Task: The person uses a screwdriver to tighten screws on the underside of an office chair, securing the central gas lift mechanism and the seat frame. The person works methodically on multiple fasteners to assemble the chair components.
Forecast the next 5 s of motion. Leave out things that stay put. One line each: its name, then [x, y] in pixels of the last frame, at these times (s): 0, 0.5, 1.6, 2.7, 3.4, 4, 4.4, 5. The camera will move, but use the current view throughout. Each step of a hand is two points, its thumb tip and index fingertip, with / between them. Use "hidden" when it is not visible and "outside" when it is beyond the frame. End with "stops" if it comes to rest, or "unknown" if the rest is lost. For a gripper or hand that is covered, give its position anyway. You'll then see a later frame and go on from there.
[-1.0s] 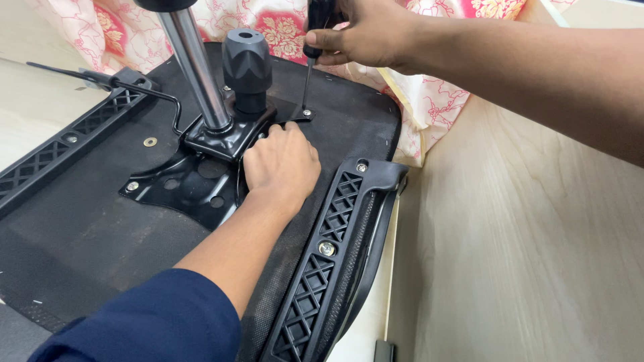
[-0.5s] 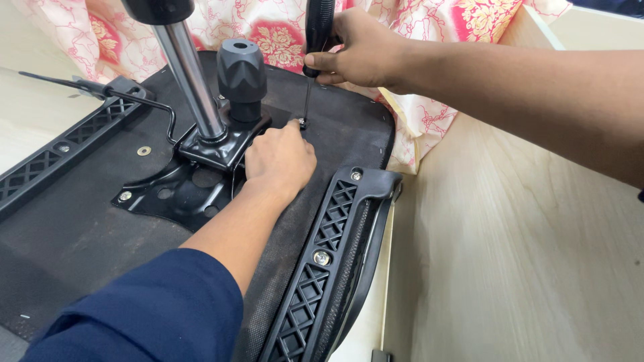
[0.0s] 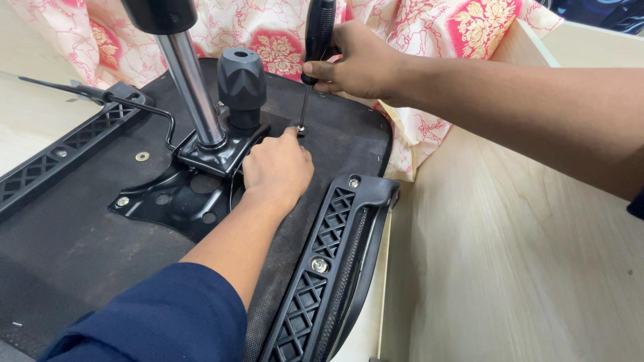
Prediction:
black-handled screwdriver: [315, 55] [317, 56] [319, 54] [321, 55] [312, 53] [302, 44] [321, 53] [311, 57]
right hand: [306, 68]/[309, 67] [309, 69]/[312, 66] [308, 70]/[307, 67] [311, 69]/[310, 66] [306, 61]/[306, 54] [294, 60]/[299, 57] [313, 70]/[311, 65] [302, 70]/[308, 70]

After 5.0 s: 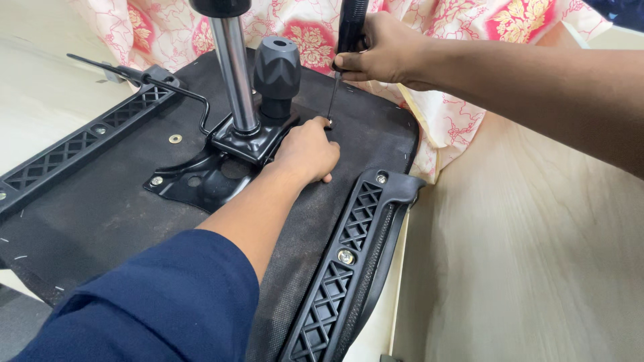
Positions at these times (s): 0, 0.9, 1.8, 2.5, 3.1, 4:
black-handled screwdriver: [346, 46] [350, 45] [343, 43] [363, 44] [347, 45] [349, 44]
left hand: [331, 145]/[325, 125] [334, 119]/[321, 113] [332, 114]/[319, 109] stops
right hand: [336, 60]/[342, 59] [331, 61]/[341, 63] [338, 67]/[343, 51] [355, 60]/[347, 39] [336, 64]/[348, 46] [343, 66]/[341, 50]

